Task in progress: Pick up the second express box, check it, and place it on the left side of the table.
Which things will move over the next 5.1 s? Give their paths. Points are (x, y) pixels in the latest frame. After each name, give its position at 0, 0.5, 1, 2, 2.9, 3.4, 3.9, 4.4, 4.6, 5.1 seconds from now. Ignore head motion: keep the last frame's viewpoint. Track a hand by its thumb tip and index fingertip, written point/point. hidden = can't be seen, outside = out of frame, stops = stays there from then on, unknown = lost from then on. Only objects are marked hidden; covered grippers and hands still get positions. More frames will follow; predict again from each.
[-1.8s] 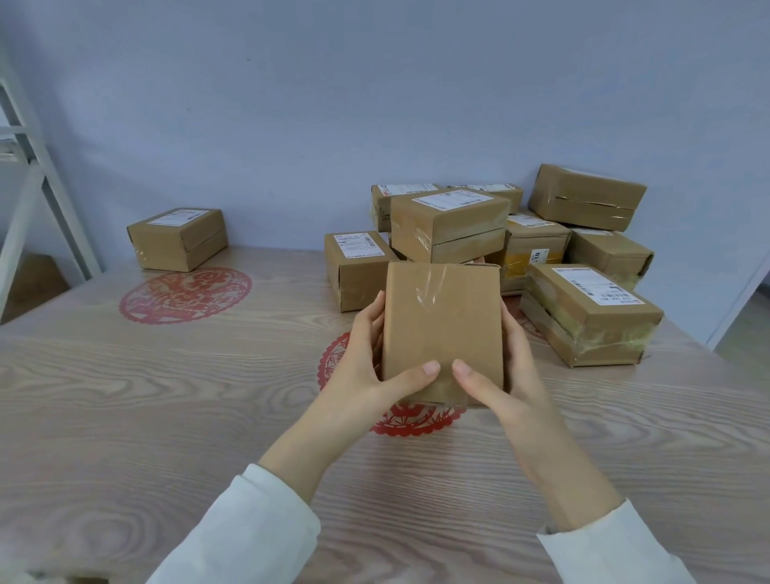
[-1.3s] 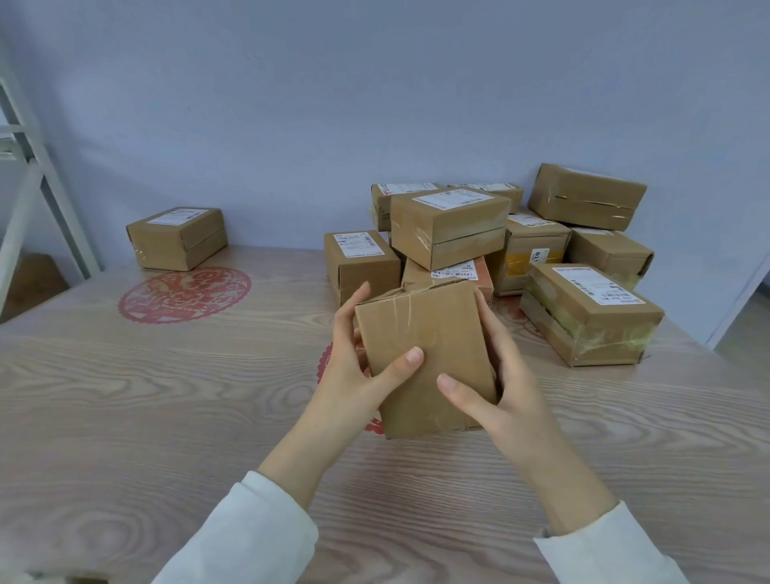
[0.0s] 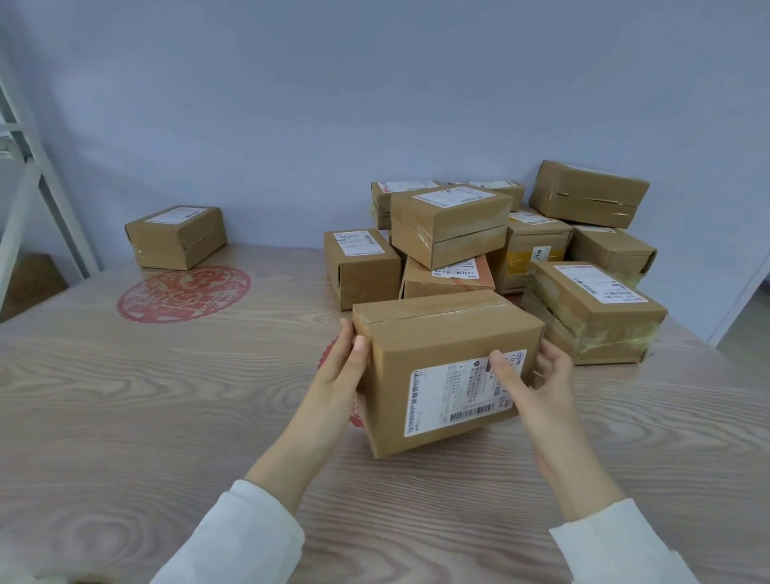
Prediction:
brown cardboard box with white label (102 377-12): (445, 371) (430, 372) (436, 350) (426, 335) (433, 347) (432, 344) (435, 344) (429, 330) (436, 328) (438, 351)
left hand: (370, 335)/(355, 310) (365, 334)/(364, 317) (365, 317)/(362, 313) (379, 305)/(353, 311) (382, 315)/(361, 318) (381, 313)/(363, 316) (381, 316)/(363, 317) (379, 306)/(357, 307) (380, 312)/(348, 317) (395, 323)/(369, 330)
right hand: (485, 353)/(524, 334) (501, 336)/(500, 356) (528, 308)/(532, 314) (436, 288)/(457, 284) (422, 314)/(440, 303) (421, 304)/(441, 293) (409, 304)/(432, 304) (424, 287)/(447, 271) (476, 335)/(516, 296) (486, 327)/(491, 344)

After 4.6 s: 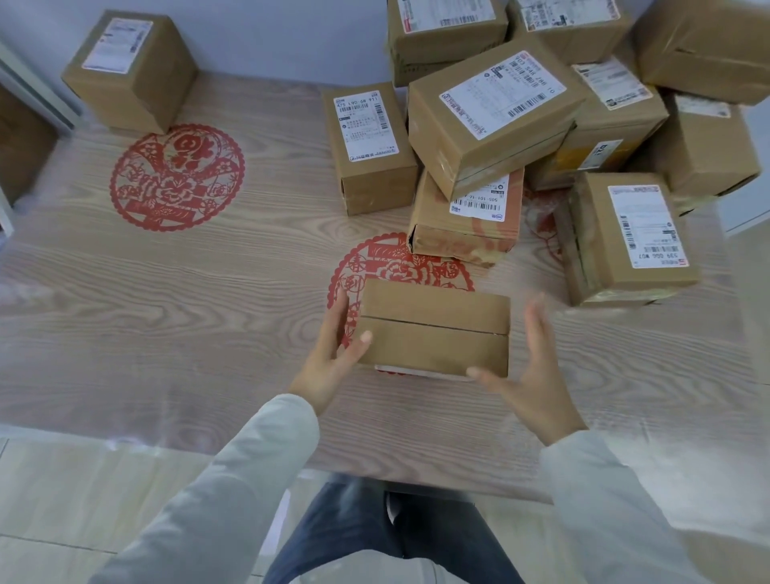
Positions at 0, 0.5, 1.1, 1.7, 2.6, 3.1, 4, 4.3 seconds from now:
brown cardboard box with white label (102 377-12): (433, 329) (432, 351) (437, 359) (434, 357) (433, 357) (439, 328) (412, 318) (356, 298)
left hand: (378, 330)/(350, 287) (392, 330)/(371, 303) (383, 327)/(367, 311) (382, 327)/(372, 312) (374, 303)/(380, 299) (367, 335)/(367, 329) (364, 366)/(358, 351) (316, 361)/(312, 351)
right hand: (465, 367)/(528, 292) (483, 333)/(484, 343) (457, 329)/(507, 299) (418, 336)/(448, 297) (434, 407)/(427, 410) (430, 377)/(448, 347) (422, 389)/(434, 354) (383, 369)/(392, 333)

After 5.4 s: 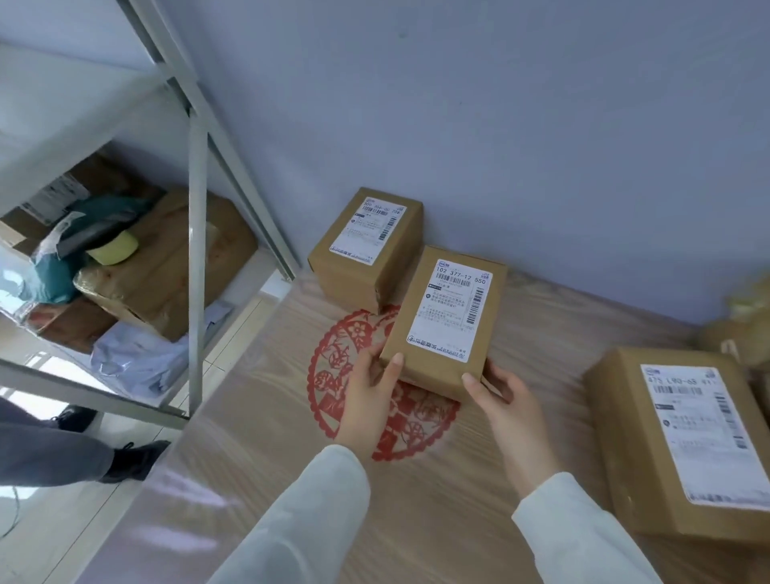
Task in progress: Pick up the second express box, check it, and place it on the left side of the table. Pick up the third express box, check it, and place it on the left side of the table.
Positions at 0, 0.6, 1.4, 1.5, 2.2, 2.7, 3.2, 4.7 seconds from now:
brown cardboard box with white label (102 377-12): (446, 320) (444, 300) (441, 271) (440, 269) (432, 270) stops
brown cardboard box with white label (475 L90-68): (680, 440) (680, 440) (680, 440) (680, 440) (680, 440) (668, 428) (623, 484) outside
left hand: (401, 354)/(393, 339) (389, 336)/(383, 327) (386, 304)/(382, 306) (386, 304)/(383, 306) (618, 482)/(586, 442) (691, 498)/(625, 449) (628, 564)/(598, 510) outside
right hand: (463, 378)/(478, 358) (446, 359)/(482, 314) (442, 323)/(474, 286) (440, 322)/(474, 285) (717, 501)/outside (739, 528)/outside outside/(732, 545) outside

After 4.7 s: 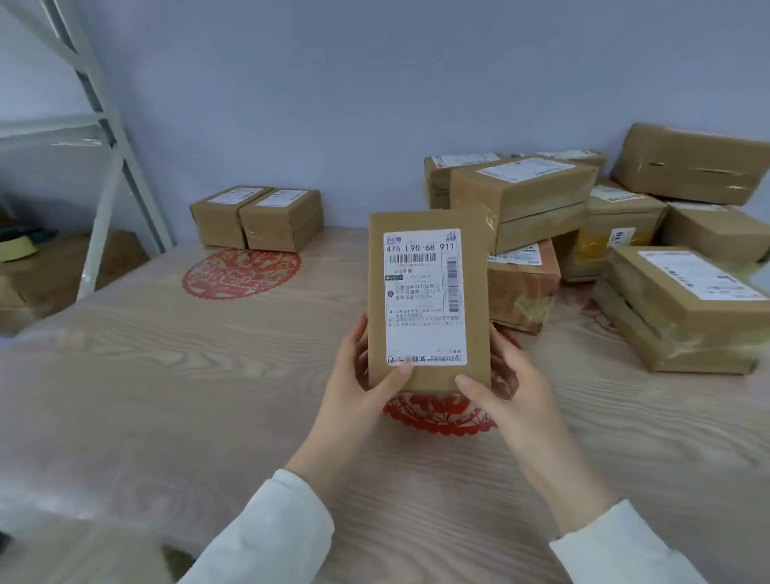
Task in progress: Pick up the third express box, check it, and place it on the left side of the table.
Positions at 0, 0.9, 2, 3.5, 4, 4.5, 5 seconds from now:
brown cardboard box with white label (475 L90-68): (428, 301) (439, 357) (458, 319) (463, 316) (463, 304) (470, 312) (469, 324)
left hand: (419, 365)/(373, 313) (412, 404)/(375, 345) (406, 352)/(389, 331) (421, 379)/(397, 311) (425, 376)/(400, 324) (427, 375)/(394, 306) (421, 371)/(404, 315)
right hand: (452, 379)/(479, 318) (449, 425)/(479, 376) (470, 385)/(491, 335) (473, 400)/(503, 327) (475, 404)/(502, 335) (489, 392)/(511, 327) (479, 384)/(516, 340)

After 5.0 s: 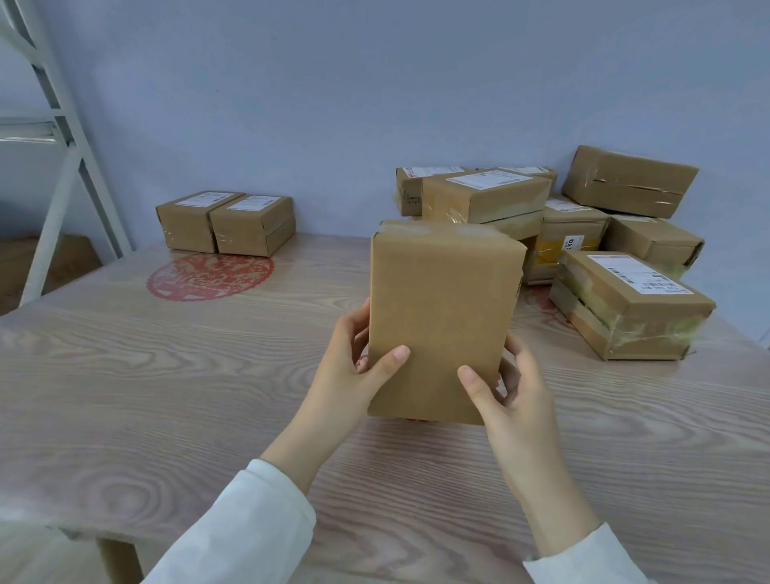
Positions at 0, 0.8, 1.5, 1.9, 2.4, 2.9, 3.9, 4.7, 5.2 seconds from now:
brown cardboard box with white label (475 L90-68): (443, 320) (447, 319) (452, 315) (455, 301) (446, 319) (446, 325) (449, 307) (460, 311) (457, 298)
left hand: (405, 352)/(386, 304) (415, 337)/(389, 310) (406, 312)/(394, 314) (406, 332)/(401, 316) (431, 320)/(379, 270) (431, 331)/(395, 286) (436, 355)/(395, 286) (453, 365)/(408, 285) (459, 339)/(411, 296)
right hand: (457, 366)/(490, 324) (465, 357)/(489, 325) (475, 354)/(497, 321) (486, 353)/(491, 323) (465, 360)/(491, 321) (479, 350)/(507, 299) (467, 365)/(483, 314) (465, 355)/(489, 312) (468, 356)/(483, 320)

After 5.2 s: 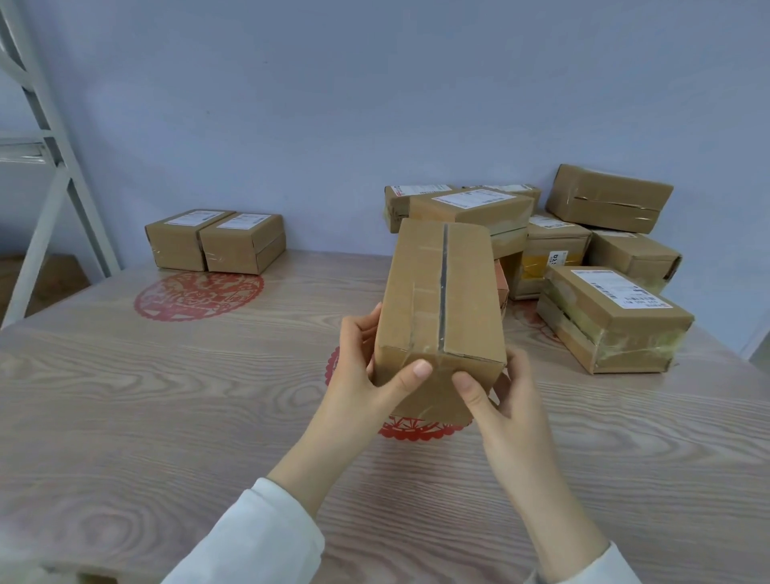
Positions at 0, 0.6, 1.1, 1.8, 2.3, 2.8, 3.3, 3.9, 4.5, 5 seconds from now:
brown cardboard box with white label (475 L90-68): (442, 318) (443, 302) (441, 312) (437, 332) (449, 340) (426, 325) (443, 327) (443, 319) (441, 331) (437, 346)
left hand: (444, 360)/(397, 316) (427, 372)/(395, 304) (426, 374)/(392, 304) (429, 371)/(385, 305) (427, 358)/(393, 308) (406, 350)/(385, 307) (412, 356)/(396, 319) (410, 356)/(400, 333) (416, 366)/(388, 301) (429, 359)/(376, 295)
right hand: (453, 376)/(468, 338) (463, 392)/(477, 338) (445, 394)/(482, 320) (439, 382)/(481, 320) (465, 359)/(483, 312) (459, 369)/(475, 312) (456, 370)/(471, 318) (472, 381)/(475, 322) (452, 368)/(477, 317) (450, 380)/(469, 329)

